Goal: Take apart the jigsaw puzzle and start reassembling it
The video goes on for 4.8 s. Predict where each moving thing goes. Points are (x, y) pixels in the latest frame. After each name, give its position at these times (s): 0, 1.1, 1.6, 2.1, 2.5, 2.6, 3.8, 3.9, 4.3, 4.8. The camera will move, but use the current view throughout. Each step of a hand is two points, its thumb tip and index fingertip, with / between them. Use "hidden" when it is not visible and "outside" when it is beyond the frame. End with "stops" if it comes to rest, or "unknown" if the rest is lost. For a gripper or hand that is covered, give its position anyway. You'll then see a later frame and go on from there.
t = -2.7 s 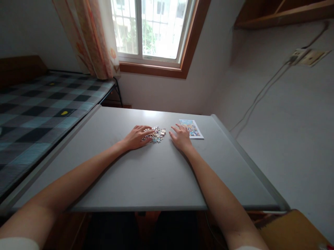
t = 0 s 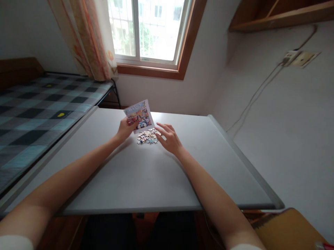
colorful puzzle picture card: (139, 116) (126, 121) stops
left hand: (140, 121)/(137, 117) (144, 132)/(145, 126) (150, 142)/(155, 137) (150, 142)/(154, 139) (150, 141)/(154, 139) (150, 141)/(154, 139) (148, 139)/(151, 137) (148, 138)/(151, 136) (144, 133)/(147, 133) (146, 135)/(149, 133)
right hand: (156, 135)/(153, 128) (159, 137)/(159, 131) (159, 138)/(158, 134) (162, 136)/(161, 134) (166, 132)/(165, 133) (166, 132)/(165, 133) (165, 131)/(162, 127) (166, 129)/(164, 125) (168, 127)/(170, 126) (166, 132)/(165, 129)

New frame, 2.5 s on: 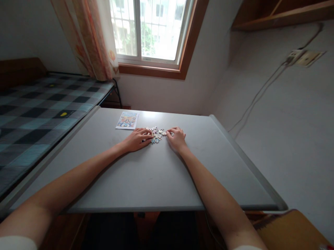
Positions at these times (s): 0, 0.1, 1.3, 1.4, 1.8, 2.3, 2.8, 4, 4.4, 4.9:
left hand: (151, 141)/(155, 139) (151, 141)/(155, 139) (149, 138)/(153, 137) (149, 138)/(152, 136) (146, 133)/(148, 132) (148, 135)/(150, 133) (151, 142)/(155, 138) (150, 139)/(154, 135) (150, 142)/(154, 139) (149, 140)/(154, 136)
right hand: (167, 132)/(166, 133) (167, 132)/(166, 132) (166, 130)/(163, 127) (167, 129)/(165, 125) (169, 126)/(171, 126) (168, 132)/(167, 129) (159, 140)/(158, 134) (165, 135)/(165, 135) stops

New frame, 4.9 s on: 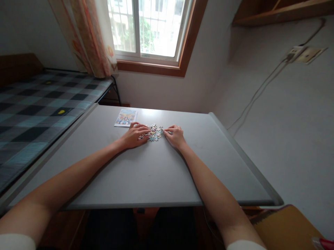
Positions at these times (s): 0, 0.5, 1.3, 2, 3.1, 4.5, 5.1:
left hand: (148, 137)/(153, 134) (148, 136)/(151, 132) (140, 129)/(143, 126) (139, 127)/(139, 127) (140, 134)/(144, 126) (142, 130)/(142, 131) (142, 130)/(143, 130)
right hand: (164, 131)/(163, 132) (162, 133)/(161, 133) (165, 131)/(164, 131) (166, 129)/(164, 131) (165, 132)/(163, 130) (163, 134)/(162, 136) (157, 137)/(156, 133)

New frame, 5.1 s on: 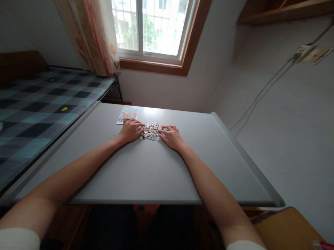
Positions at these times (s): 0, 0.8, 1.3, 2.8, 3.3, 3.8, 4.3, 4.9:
left hand: (144, 128)/(145, 129) (145, 129)/(146, 128) (145, 129)/(145, 127) (148, 134)/(152, 128) (145, 132)/(147, 133) (144, 132)/(148, 133) (144, 132)/(147, 135) (143, 133)/(146, 135)

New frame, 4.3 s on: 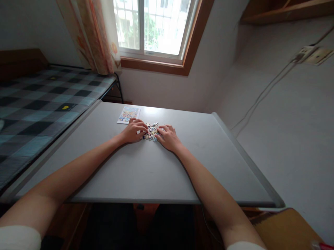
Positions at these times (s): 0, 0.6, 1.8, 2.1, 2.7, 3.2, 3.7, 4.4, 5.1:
left hand: (145, 131)/(148, 134) (144, 132)/(147, 135) (146, 135)/(151, 135) (146, 135)/(151, 136) (146, 136)/(151, 136) (146, 132)/(151, 131) (145, 131)/(149, 128) (149, 137)/(153, 133) (149, 134)/(151, 132)
right hand: (155, 136)/(155, 130) (159, 132)/(158, 129) (152, 139)/(150, 136) (153, 138)/(151, 137) (153, 139)/(151, 137) (153, 139)/(152, 138) (153, 137)/(152, 133) (154, 138)/(152, 136) (156, 135)/(153, 132)

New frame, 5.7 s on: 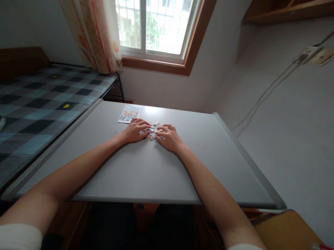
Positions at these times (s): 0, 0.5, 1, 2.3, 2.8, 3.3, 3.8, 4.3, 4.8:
right hand: (156, 137)/(154, 135) (156, 136)/(155, 135) (162, 129)/(161, 130) (148, 133)/(149, 129) (149, 133)/(151, 132) (151, 131)/(152, 132) (155, 128)/(156, 123) (153, 129)/(155, 124) (156, 125)/(159, 123)

